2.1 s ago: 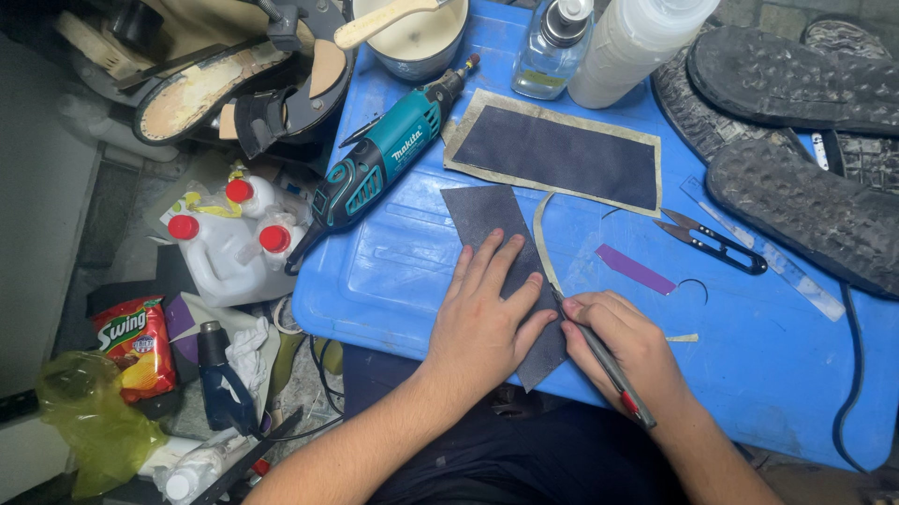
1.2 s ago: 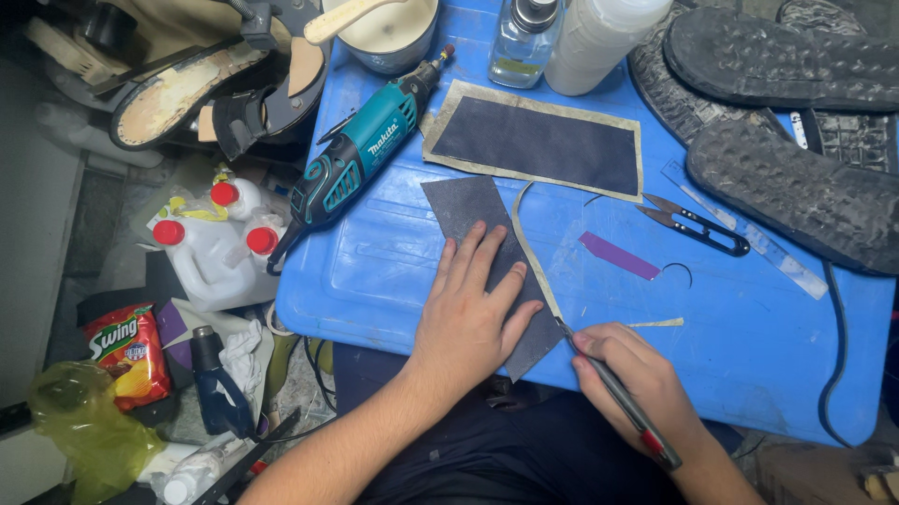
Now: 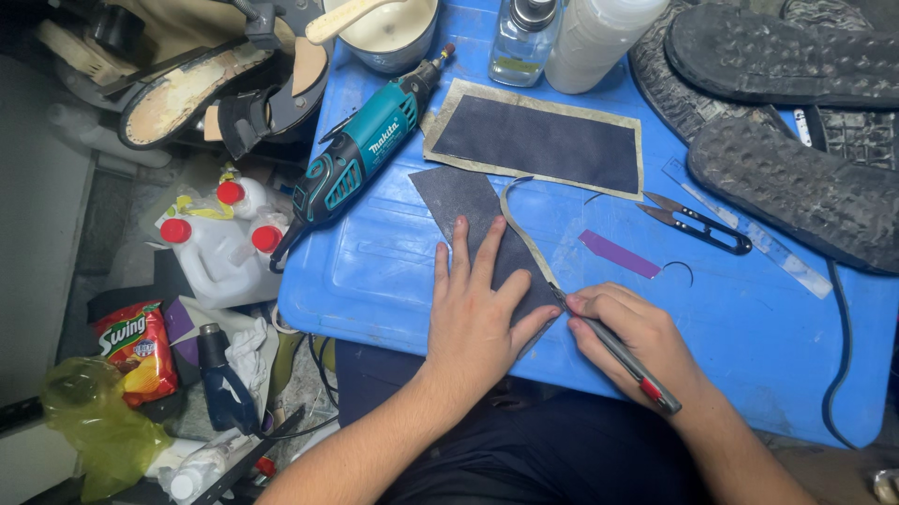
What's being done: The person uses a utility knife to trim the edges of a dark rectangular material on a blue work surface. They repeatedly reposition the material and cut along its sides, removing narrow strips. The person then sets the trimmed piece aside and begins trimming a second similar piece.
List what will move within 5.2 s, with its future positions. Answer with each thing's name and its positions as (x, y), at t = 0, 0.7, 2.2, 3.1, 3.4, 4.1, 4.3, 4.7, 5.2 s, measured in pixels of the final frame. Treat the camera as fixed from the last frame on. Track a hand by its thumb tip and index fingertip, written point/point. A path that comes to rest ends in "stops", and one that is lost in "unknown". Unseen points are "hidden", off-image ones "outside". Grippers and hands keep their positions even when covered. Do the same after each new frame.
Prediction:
grey and red utility knife: (620, 352) (638, 389) (737, 288) (699, 302) (724, 282) (733, 285) (706, 287) (619, 325) (641, 343)
dark trimmed leather piece: (486, 261) (487, 261) (573, 299) (560, 282) (561, 281) (547, 266) (504, 250) (480, 233) (462, 255)
long purple and beige offcut strip: (523, 236) (570, 240) (557, 260) (557, 260) (557, 260) (557, 260) (557, 260) (570, 260) (598, 236)
left hand: (559, 316)/(522, 292) (559, 317)/(523, 285) (494, 329)/(505, 312) (509, 309)/(458, 309) (492, 296)/(441, 263) (471, 307)/(431, 310) (458, 331)/(431, 340) (467, 318)/(464, 291) (505, 300)/(518, 247)
right hand: (573, 327)/(574, 312) (593, 366)/(592, 349) (655, 283)/(716, 265) (617, 297)/(675, 277) (645, 274)/(709, 251) (658, 254)/(718, 252) (622, 269)/(693, 256) (573, 319)/(602, 307) (602, 323)/(597, 291)

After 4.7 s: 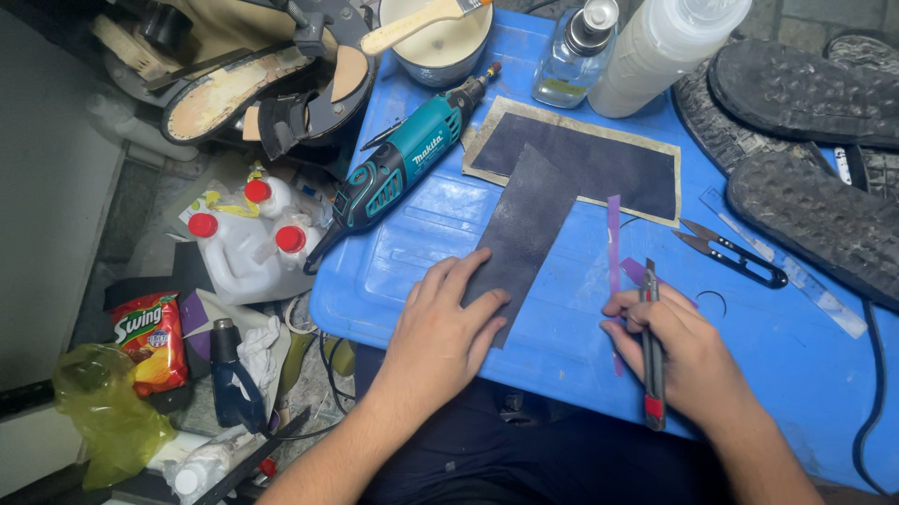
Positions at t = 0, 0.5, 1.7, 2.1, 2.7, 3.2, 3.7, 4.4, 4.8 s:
grey and red utility knife: (652, 346) (672, 366) (658, 349) (670, 348) (672, 354) (665, 345) (668, 347) (700, 337) (706, 331)
dark trimmed leather piece: (520, 244) (499, 265) (526, 292) (530, 295) (534, 303) (531, 302) (548, 315) (540, 300) (523, 311)
long purple and beige offcut strip: (615, 278) (632, 257) stops
left hand: (501, 328)/(499, 301) (538, 312)/(556, 261) (572, 348)/(571, 281) (575, 326)/(560, 276) (556, 310)/(540, 257) (552, 302)/(496, 222) (562, 321)/(557, 204) (519, 350)/(583, 328) (565, 361)/(594, 280)
right hand: (604, 337)/(635, 327) (633, 343)/(630, 311) (604, 340)/(625, 312) (613, 336)/(636, 310) (621, 339)/(631, 318) (628, 319)/(626, 300) (631, 326)/(639, 293) (662, 308)/(652, 291) (662, 302)/(664, 289)

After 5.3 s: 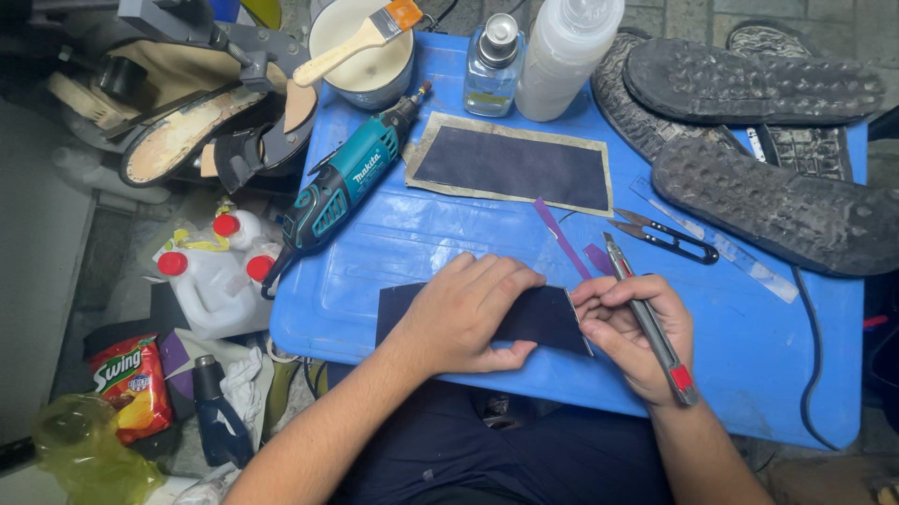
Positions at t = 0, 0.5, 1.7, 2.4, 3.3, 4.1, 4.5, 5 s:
grey and red utility knife: (649, 320) (647, 318) (649, 314) (691, 312) (681, 330) (694, 332) (662, 350) (661, 378)
dark trimmed leather piece: (485, 320) (492, 329) (491, 317) (538, 282) (546, 301) (556, 306) (540, 328) (502, 325)
left hand: (530, 350)/(538, 281) (533, 373)/(561, 299) (535, 357)/(559, 275) (463, 305)/(467, 272) (445, 282)/(445, 269) (483, 316)/(466, 291) (469, 281)/(465, 273) (480, 302)/(457, 237)
right hand: (592, 324)/(606, 295) (599, 309)/(621, 300) (599, 302)/(628, 297) (644, 280)/(675, 293) (626, 298)/(671, 314) (637, 295)/(684, 311) (605, 329)/(639, 333) (619, 360)/(647, 320)

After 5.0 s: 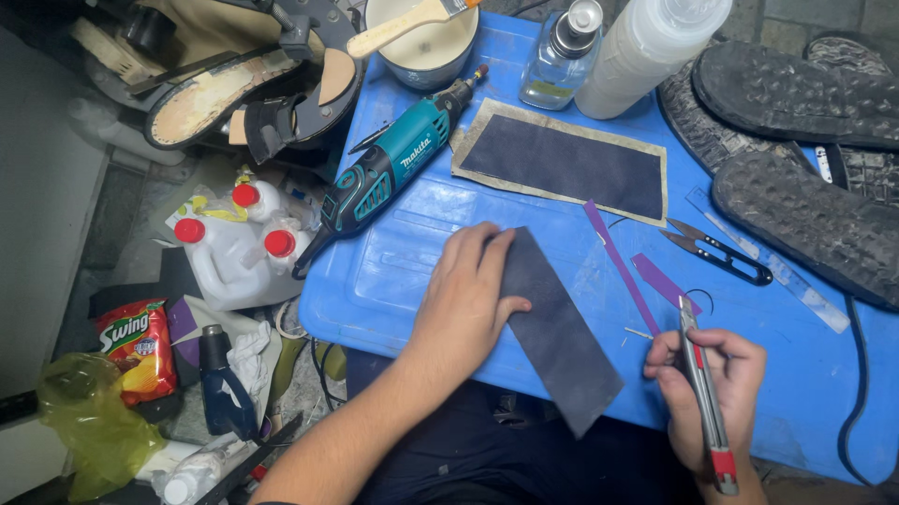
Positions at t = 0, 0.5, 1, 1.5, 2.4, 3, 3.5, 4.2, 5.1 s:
grey and red utility knife: (707, 396) (702, 352) (693, 339) (651, 352) (626, 358) (621, 362) (623, 363) (637, 374) (656, 385)
dark trimmed leather piece: (551, 327) (534, 284) (514, 282) (574, 274) stops
dark leather piece with beige border: (563, 161) (582, 151) (590, 156) stops
left hand: (527, 299)/(512, 228) (509, 346)/(554, 279) (521, 293)/(551, 290) (573, 287)/(590, 270) (565, 305)/(586, 293) stops
right hand: (661, 372)/(697, 335) (662, 329)/(676, 303) (652, 335)/(648, 307) (607, 345)/(601, 319) (588, 347)/(587, 323) (579, 348)/(579, 326) (583, 351)/(581, 329) (594, 361)/(590, 334) (610, 372)/(605, 342)

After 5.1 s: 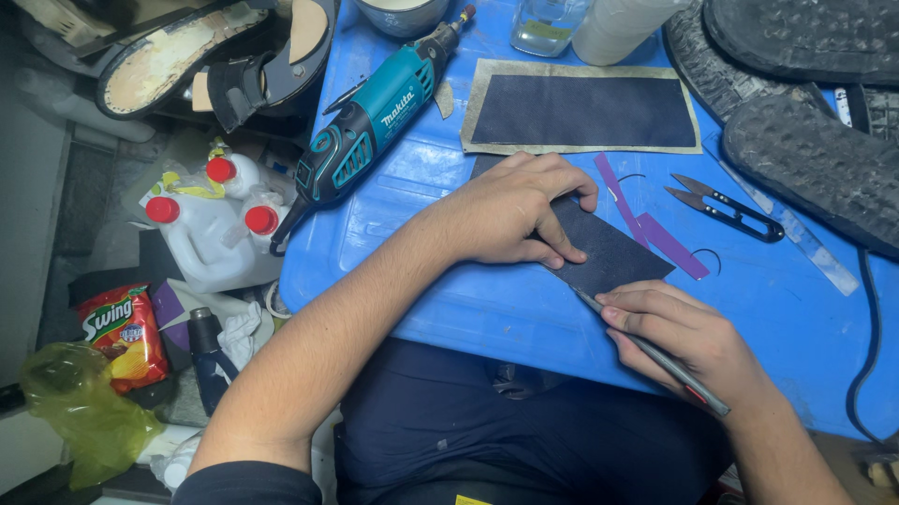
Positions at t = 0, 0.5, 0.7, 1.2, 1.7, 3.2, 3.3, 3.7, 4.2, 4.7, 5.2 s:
grey and red utility knife: (655, 353) (662, 343) (659, 340) (655, 342) (657, 346) (654, 337) (654, 338) (653, 341) (665, 351) (730, 329) (723, 251)
dark trimmed leather piece: (567, 233) (567, 230) (567, 231) (566, 232) (565, 232) (564, 232) (563, 232) (563, 232) (563, 232) (535, 263) (568, 241)
left hand: (558, 275)/(578, 261) (575, 281)/(567, 258) (577, 281)/(566, 258) (581, 288)/(565, 260) (579, 291)/(564, 261) (580, 287)/(564, 260) (580, 288)/(564, 260) (579, 287)/(565, 261) (579, 289)/(563, 261) (577, 272)/(543, 229) (622, 245)/(613, 183)
right hand: (606, 341)/(600, 312) (617, 332)/(613, 311) (614, 331)/(611, 311) (611, 335)/(605, 310) (614, 340)/(607, 315) (613, 330)/(608, 310) (613, 329)/(609, 309) (612, 334)/(605, 311) (620, 342)/(616, 317) (725, 298)/(690, 278) (646, 240)/(676, 230)

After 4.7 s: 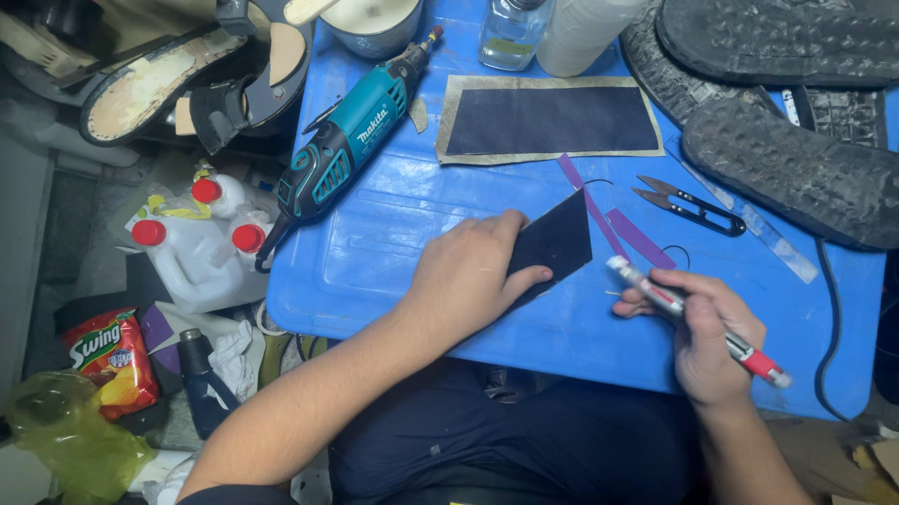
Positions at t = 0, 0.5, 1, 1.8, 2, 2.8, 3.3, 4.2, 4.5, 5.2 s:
grey and red utility knife: (698, 323) (684, 249) (673, 217) (669, 225) (646, 234) (653, 243) (634, 249) (675, 245) (616, 289) (561, 297)
dark trimmed leather piece: (513, 269) (541, 246) (553, 204) (550, 201) (546, 200) (549, 222) (527, 241) (543, 258) (547, 258) (543, 246)
left hand: (552, 276)/(519, 236) (589, 248)/(579, 190) (588, 195)/(591, 145) (579, 193)/(578, 142) (575, 186)/(571, 135) (573, 205)/(577, 144) (540, 246)/(521, 171) (495, 286)/(508, 240) (506, 269)/(527, 240) (492, 269)/(497, 252)
right hand: (692, 294)/(660, 276) (614, 242)/(640, 232) (620, 212)/(645, 210) (611, 214)/(646, 206) (602, 228)/(627, 222) (595, 253)/(626, 230) (576, 269)/(607, 239) (648, 251)/(657, 212) (580, 279)/(558, 263) (518, 295)/(508, 278)

